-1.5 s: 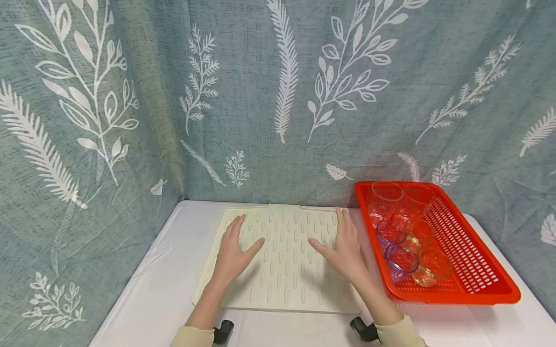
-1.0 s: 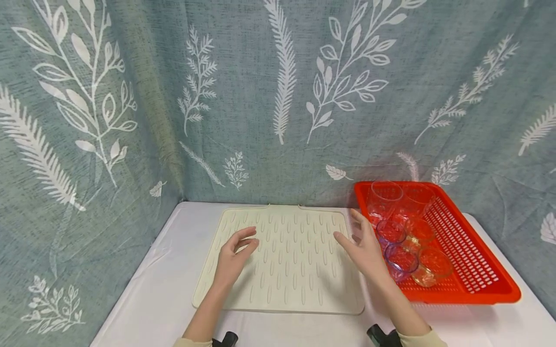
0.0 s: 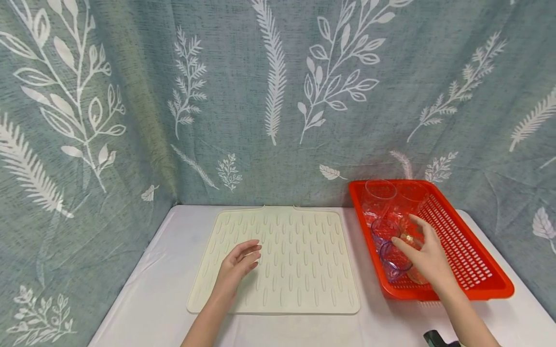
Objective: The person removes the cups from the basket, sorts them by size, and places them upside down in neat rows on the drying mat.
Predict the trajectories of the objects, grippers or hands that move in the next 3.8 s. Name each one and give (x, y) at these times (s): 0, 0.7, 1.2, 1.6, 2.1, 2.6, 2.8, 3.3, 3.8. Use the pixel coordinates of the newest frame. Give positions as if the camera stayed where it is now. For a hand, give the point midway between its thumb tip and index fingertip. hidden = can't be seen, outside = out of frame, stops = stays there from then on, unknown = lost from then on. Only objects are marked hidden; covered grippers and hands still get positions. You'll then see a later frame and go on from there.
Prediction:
small green translucent cup: (426, 266) (426, 266) (427, 264) (428, 265) (428, 264) (428, 263) (430, 261) (436, 245) (414, 234)
left hand: (248, 244) (251, 248) (251, 250) (252, 252) (253, 253) stops
right hand: (387, 223) (408, 246) (414, 257) (412, 261) (408, 261) (409, 259) (410, 256) (415, 241) (395, 228)

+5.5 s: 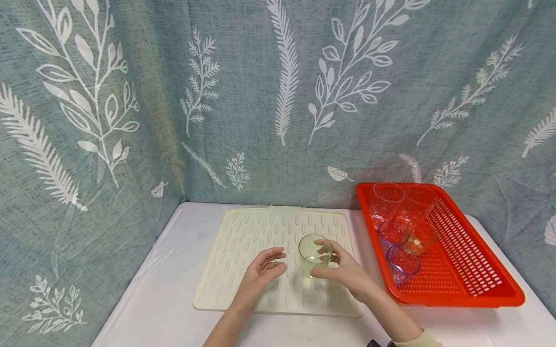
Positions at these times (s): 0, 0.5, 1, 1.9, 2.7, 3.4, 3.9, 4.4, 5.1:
small green translucent cup: (314, 255) (304, 264) (299, 268) (297, 263) (292, 259) (290, 254) (285, 250) (275, 237) (251, 222)
left hand: (274, 254) (279, 255) (284, 258) (273, 250) (266, 250) (242, 244) (205, 244) stops
right hand: (300, 253) (292, 262) (286, 268) (289, 255) (288, 256) (286, 249) (280, 241) (267, 228) (240, 213)

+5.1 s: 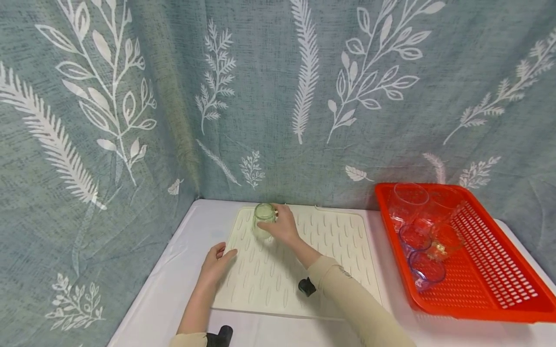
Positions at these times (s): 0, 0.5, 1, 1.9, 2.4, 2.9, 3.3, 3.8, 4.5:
right hand: (254, 212) (253, 210) (255, 212) (289, 225) (320, 235) (371, 233) (409, 234) (415, 255) (410, 266)

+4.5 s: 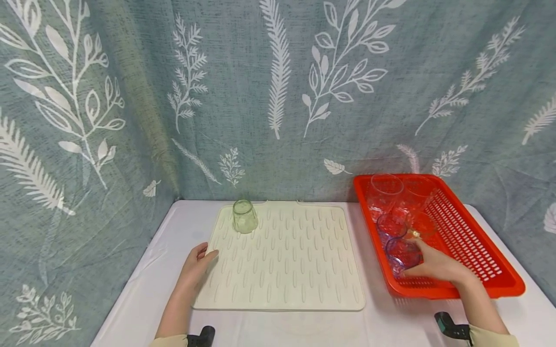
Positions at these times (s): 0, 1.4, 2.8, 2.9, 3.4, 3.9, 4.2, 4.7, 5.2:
small blue translucent cup: (402, 257) (407, 241) (321, 254) (319, 256) (314, 257) (304, 262) (303, 266) (304, 266) (299, 257)
left hand: (202, 245) (203, 245) (203, 245) (203, 245) (247, 239) (283, 250) (288, 254) (284, 254) (272, 247)
right hand: (388, 252) (390, 239) (308, 254) (306, 255) (302, 256) (293, 261) (289, 265) (291, 260) (297, 252)

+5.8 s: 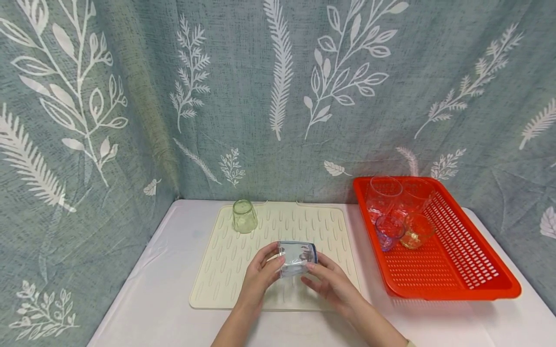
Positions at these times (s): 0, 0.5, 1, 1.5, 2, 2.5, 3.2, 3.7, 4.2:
small blue translucent cup: (297, 257) (292, 256) (293, 242) (289, 231) (282, 223) (275, 215) stops
left hand: (269, 246) (261, 246) (203, 244) (199, 249) stops
right hand: (294, 253) (290, 251) (290, 238) (285, 225) (275, 213) (265, 206) (262, 208) (269, 210) (289, 219)

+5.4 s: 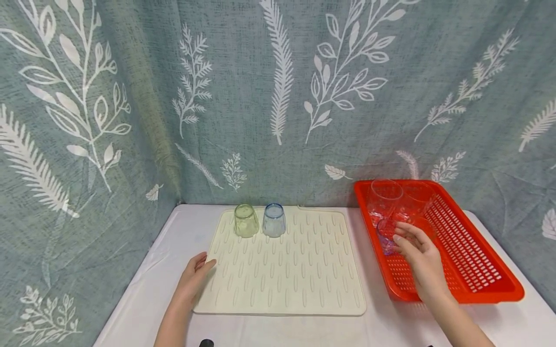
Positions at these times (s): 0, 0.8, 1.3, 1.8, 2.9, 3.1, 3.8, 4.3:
small green translucent cup: (419, 236) (419, 236) (419, 236) (419, 236) (419, 236) (421, 235) (429, 225) (408, 222)
right hand: (381, 227) (416, 232) (405, 235) (408, 234) (405, 233) (407, 231) (412, 221) (391, 217)

